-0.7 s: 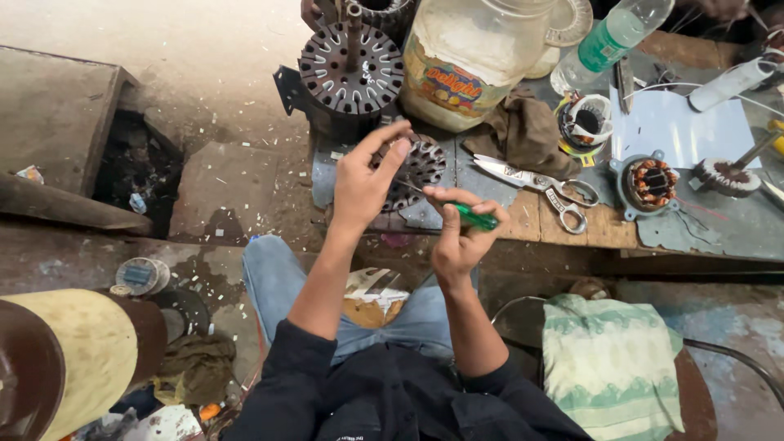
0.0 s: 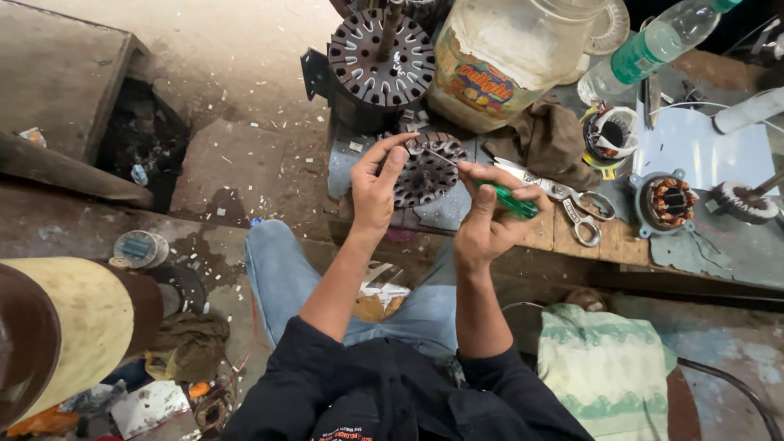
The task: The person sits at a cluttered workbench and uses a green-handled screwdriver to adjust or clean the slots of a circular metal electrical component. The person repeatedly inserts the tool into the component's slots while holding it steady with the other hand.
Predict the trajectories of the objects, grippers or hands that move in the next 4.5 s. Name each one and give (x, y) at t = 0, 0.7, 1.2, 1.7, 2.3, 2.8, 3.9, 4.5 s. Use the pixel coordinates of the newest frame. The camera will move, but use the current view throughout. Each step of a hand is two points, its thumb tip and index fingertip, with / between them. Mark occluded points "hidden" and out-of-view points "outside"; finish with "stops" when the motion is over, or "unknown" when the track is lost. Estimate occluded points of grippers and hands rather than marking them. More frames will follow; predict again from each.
green-handled screwdriver: (486, 185) (477, 187) (480, 166) (468, 188) (408, 184) (408, 187) (431, 200) (496, 179)
left hand: (400, 150)/(412, 138) (402, 149)/(408, 138) (402, 150)/(410, 140) (404, 148)/(409, 129) (409, 148)/(415, 130) (407, 149)/(415, 132) (404, 152)/(409, 127) (418, 156)/(421, 133)
right hand: (486, 186)/(516, 188) (472, 188)/(503, 195) (489, 165)/(511, 161) (453, 185)/(483, 194) (396, 209)/(400, 204) (391, 212)/(394, 202) (422, 199)/(443, 216) (496, 177)/(525, 177)

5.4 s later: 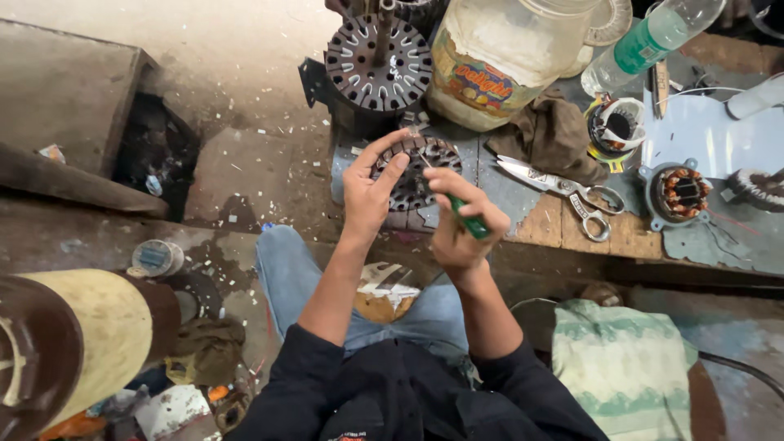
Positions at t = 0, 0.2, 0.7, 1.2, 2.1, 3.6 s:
green-handled screwdriver: (453, 198) (443, 204) (407, 192) (451, 217) (436, 209) (661, 214)
right hand: (439, 193)/(468, 205) (426, 197)/(453, 210) (390, 228)/(393, 220) (439, 217)/(464, 230) (423, 207)/(445, 223) (663, 239)/(687, 229)

